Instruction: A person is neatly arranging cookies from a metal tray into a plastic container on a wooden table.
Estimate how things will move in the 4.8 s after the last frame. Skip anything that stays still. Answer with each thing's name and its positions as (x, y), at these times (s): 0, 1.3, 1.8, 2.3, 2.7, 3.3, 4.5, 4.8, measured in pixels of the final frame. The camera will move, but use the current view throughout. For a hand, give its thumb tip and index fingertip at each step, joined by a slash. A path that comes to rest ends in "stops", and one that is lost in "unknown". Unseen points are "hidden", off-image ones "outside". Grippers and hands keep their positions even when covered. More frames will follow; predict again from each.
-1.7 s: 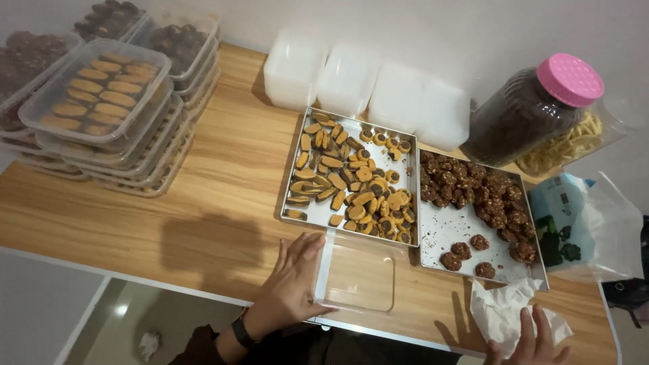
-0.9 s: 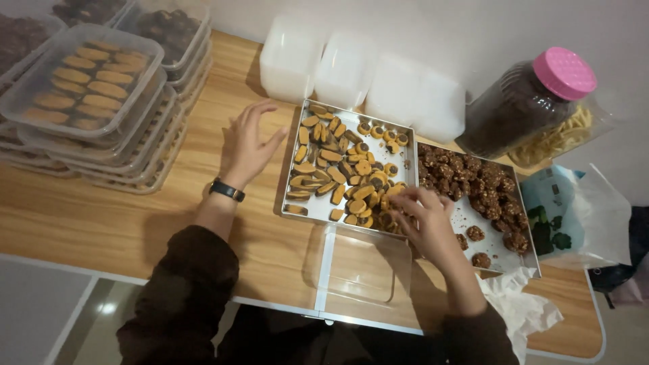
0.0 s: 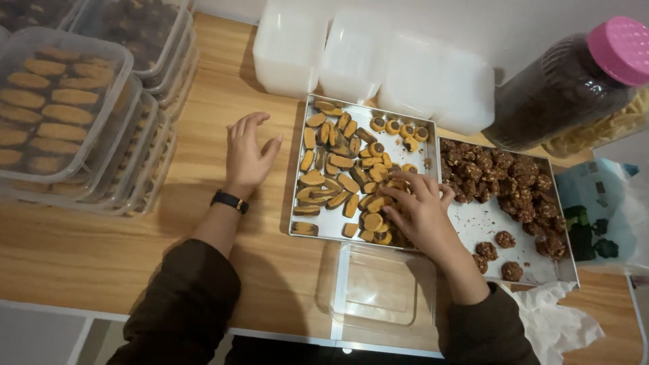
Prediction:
oblong orange and chocolate cookie: hidden (357, 268) (342, 274) (341, 271) (341, 268) (336, 267) stops
left hand: (280, 139)/(268, 117) (281, 141)/(273, 123) (280, 143)/(275, 126) (282, 143)/(276, 128) (277, 170)/(279, 169) (337, 299)/(316, 323) (329, 305)/(316, 321) (334, 299)/(324, 316)
right hand: (383, 207)/(382, 192) (368, 266)/(370, 262) (352, 271)/(346, 260) (338, 292)/(353, 278) (337, 285)/(356, 280) (343, 278)/(351, 281) (383, 275)/(383, 260) (351, 298)/(352, 273)

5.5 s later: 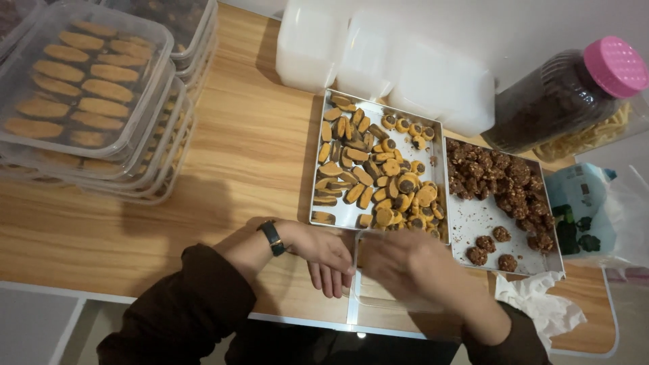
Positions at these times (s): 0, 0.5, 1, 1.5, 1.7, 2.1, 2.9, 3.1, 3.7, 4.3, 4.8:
oblong orange and chocolate cookie: (356, 155) (357, 155) (350, 155) (407, 203) (390, 258) (381, 267) (380, 267) (373, 259) (372, 256) stops
right hand: (365, 265)/(360, 253) (375, 163)/(366, 157) (356, 157)/(358, 150) (409, 208)/(412, 195) (393, 267)/(396, 252) (384, 278)/(387, 273) (394, 282)/(386, 266) (390, 273)/(379, 256) (382, 274)/(380, 253) (370, 273)/(383, 255) (372, 270)/(380, 255)

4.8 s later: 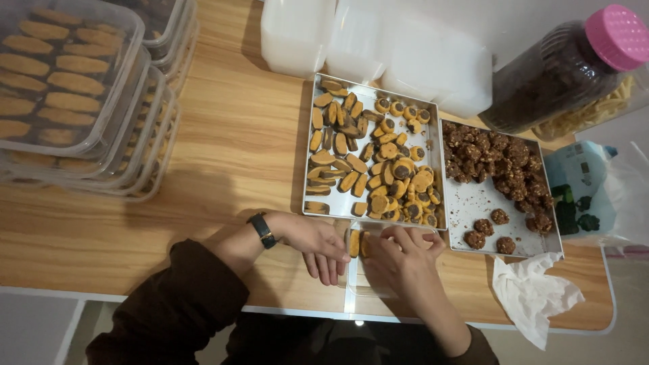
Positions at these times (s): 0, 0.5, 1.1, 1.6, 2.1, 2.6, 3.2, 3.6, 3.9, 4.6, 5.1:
oblong orange and chocolate cookie: (348, 181) (348, 181) (348, 181) (382, 211) (382, 251) (379, 248) (376, 245) stops
right hand: (369, 259)/(376, 243) (379, 215)/(383, 202) (340, 197)/(364, 178) (383, 230)/(393, 203) (389, 277)/(388, 241) (387, 268)/(387, 243) (381, 263)/(384, 238) (378, 262)/(380, 236) (380, 263)/(382, 238) (387, 262)/(384, 237) (381, 256)/(381, 234)

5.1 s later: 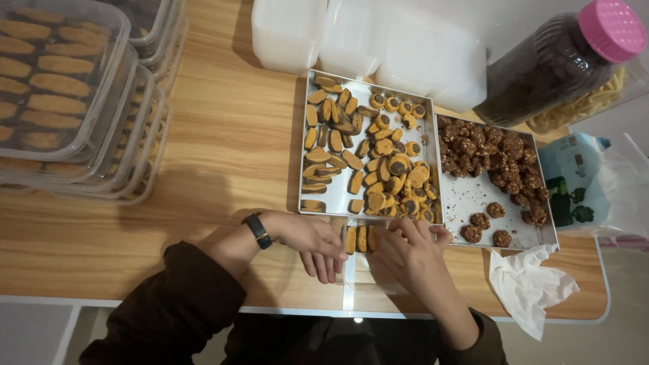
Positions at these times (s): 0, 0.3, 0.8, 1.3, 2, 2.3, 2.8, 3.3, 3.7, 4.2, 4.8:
oblong orange and chocolate cookie: (355, 181) (355, 181) (355, 181) (355, 181) (355, 181) (355, 181) (355, 181) (355, 181) (357, 182) (377, 205) (397, 248)
right hand: (378, 253)/(377, 231) (374, 255)/(376, 230) (343, 259)/(366, 238) (362, 254)/(381, 236) (375, 259)/(384, 235) (373, 259)/(381, 237) (367, 261)/(368, 234) (378, 248)/(374, 220) (359, 197)/(367, 175) (376, 222)/(384, 194) (405, 263)/(405, 244)

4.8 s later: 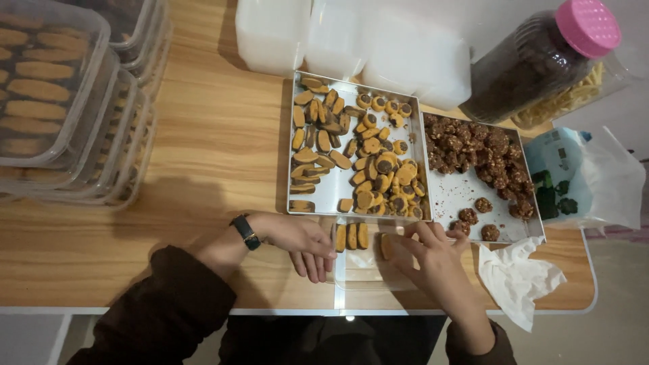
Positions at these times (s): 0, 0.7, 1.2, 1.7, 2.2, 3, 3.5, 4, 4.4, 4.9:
oblong orange and chocolate cookie: (386, 246) (378, 239) stops
right hand: (395, 261)/(394, 242) (384, 255)/(380, 233) (376, 255)/(377, 232) (368, 259)/(375, 245) (360, 266)/(354, 238) (382, 261)/(379, 238) (382, 259)/(379, 241) (396, 205)/(392, 203) (345, 166)/(338, 155) (343, 170)/(342, 156)

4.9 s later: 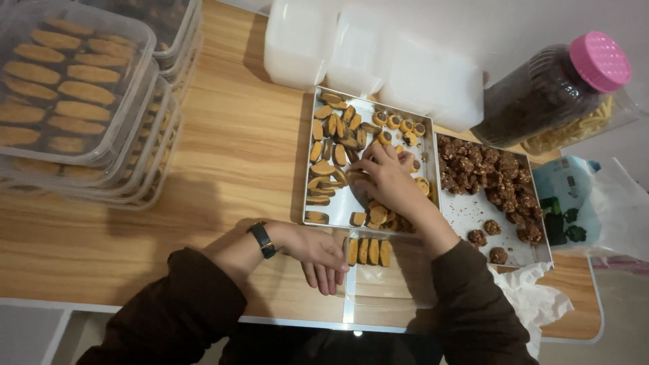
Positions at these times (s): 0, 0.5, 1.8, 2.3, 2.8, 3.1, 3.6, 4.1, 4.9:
oblong orange and chocolate cookie: (356, 176) (400, 244) (408, 262) (400, 256) (396, 253) stops
right hand: (356, 184)/(356, 170) (407, 245)/(409, 242) (411, 279)/(408, 254) (401, 275)/(400, 250) (395, 270)/(398, 247) stops

